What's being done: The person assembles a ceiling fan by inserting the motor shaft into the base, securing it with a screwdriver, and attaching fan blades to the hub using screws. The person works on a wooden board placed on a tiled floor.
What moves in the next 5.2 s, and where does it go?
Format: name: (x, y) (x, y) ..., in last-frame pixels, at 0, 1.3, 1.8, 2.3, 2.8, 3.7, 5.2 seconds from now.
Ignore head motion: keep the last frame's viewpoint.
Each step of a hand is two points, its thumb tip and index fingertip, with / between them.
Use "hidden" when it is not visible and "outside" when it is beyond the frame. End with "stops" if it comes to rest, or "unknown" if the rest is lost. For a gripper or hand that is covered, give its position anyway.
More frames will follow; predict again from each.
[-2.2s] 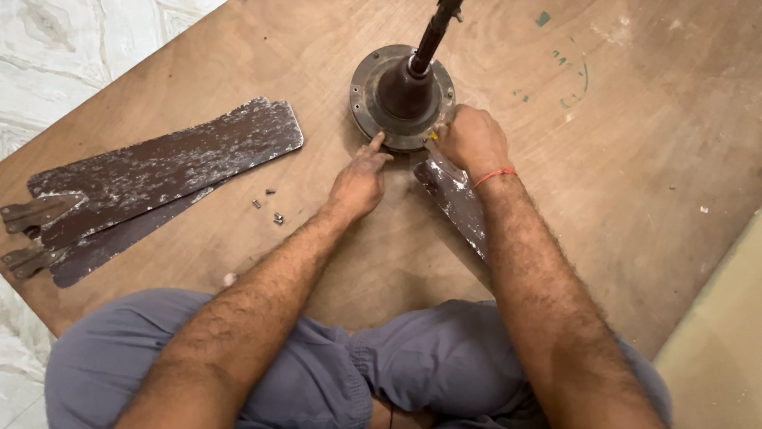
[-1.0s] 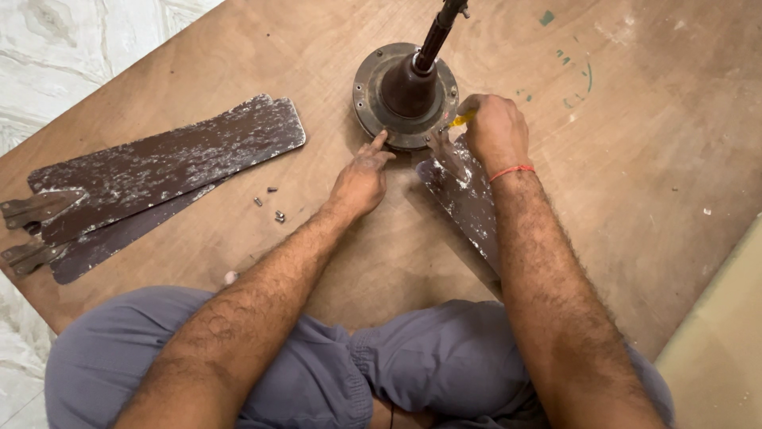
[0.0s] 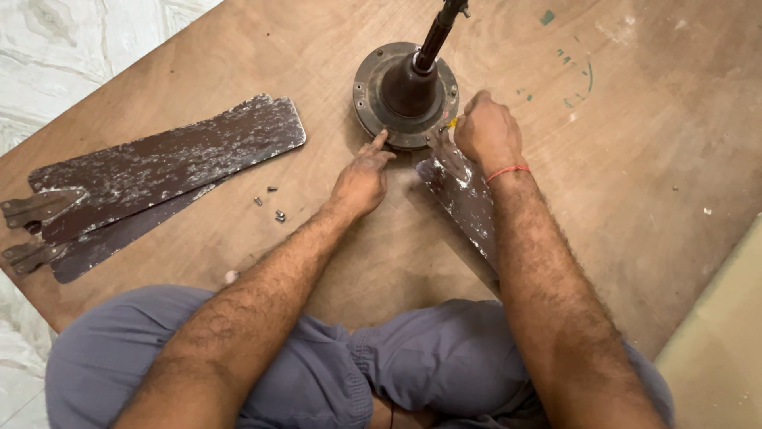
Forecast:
right hand: (462, 113)/(474, 108) (462, 117)/(478, 118) (465, 115)/(478, 113) (464, 115)/(480, 112) (461, 115)/(478, 123) (457, 118)/(473, 117) (455, 114)/(471, 126)

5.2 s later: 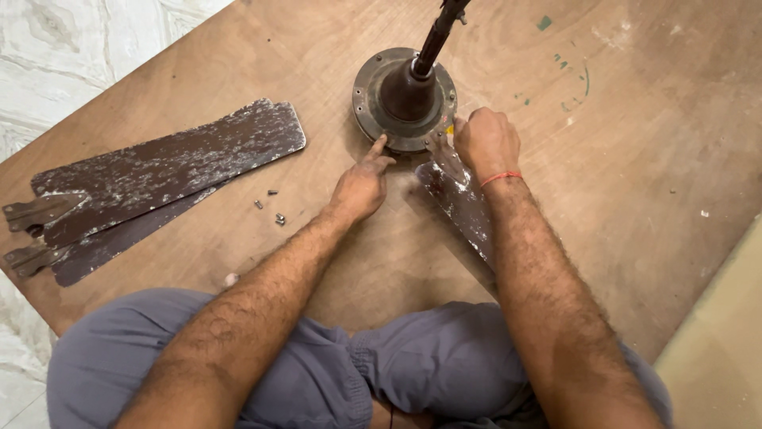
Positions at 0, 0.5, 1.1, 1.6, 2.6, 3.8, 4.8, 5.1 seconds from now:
yellow screwdriver: (450, 130) (374, 189) (354, 214) stops
brown paint-speckled fan blade: (472, 216) (472, 216) (507, 204) (550, 178) (541, 55) (467, 6) stops
left hand: (377, 175)/(391, 162) (356, 148)/(366, 132) (360, 69)/(353, 73) (357, 94)/(361, 106) (373, 126)/(373, 127) (404, 141)/(406, 155) (265, 178)/(251, 115) (260, 171)/(252, 117)
right hand: (454, 119)/(471, 131) (385, 197)/(389, 194) (371, 224)/(380, 204) (370, 228)/(378, 213) stops

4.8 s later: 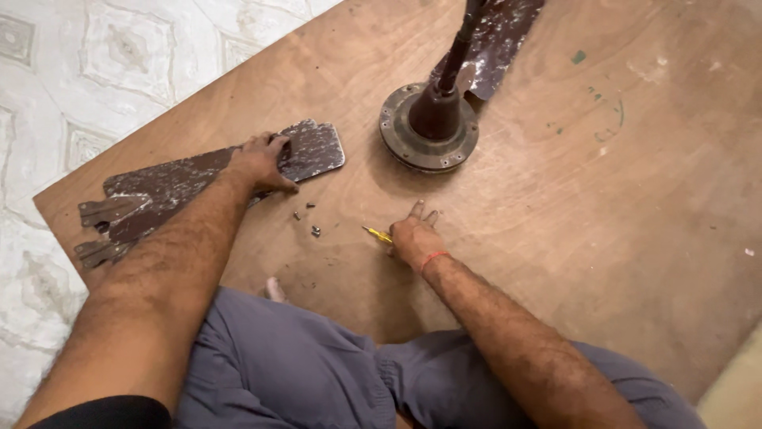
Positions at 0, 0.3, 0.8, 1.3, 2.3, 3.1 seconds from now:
yellow screwdriver: (380, 235) (379, 233) (382, 238) (513, 73) (584, 126) (537, 207)
brown paint-speckled fan blade: (208, 176) (207, 176) (194, 167) (257, 124) (531, 169) (516, 245)
left hand: (295, 194)/(286, 135) (291, 187)/(287, 137) (271, 147)/(291, 131) (342, 135)/(377, 109) (471, 258)/(478, 251) (440, 163)/(446, 167)
right hand: (391, 250)/(396, 231) (392, 249)/(396, 232) (394, 252)/(401, 236) (496, 97)/(487, 111) (564, 131)/(563, 147) (529, 212)/(544, 224)

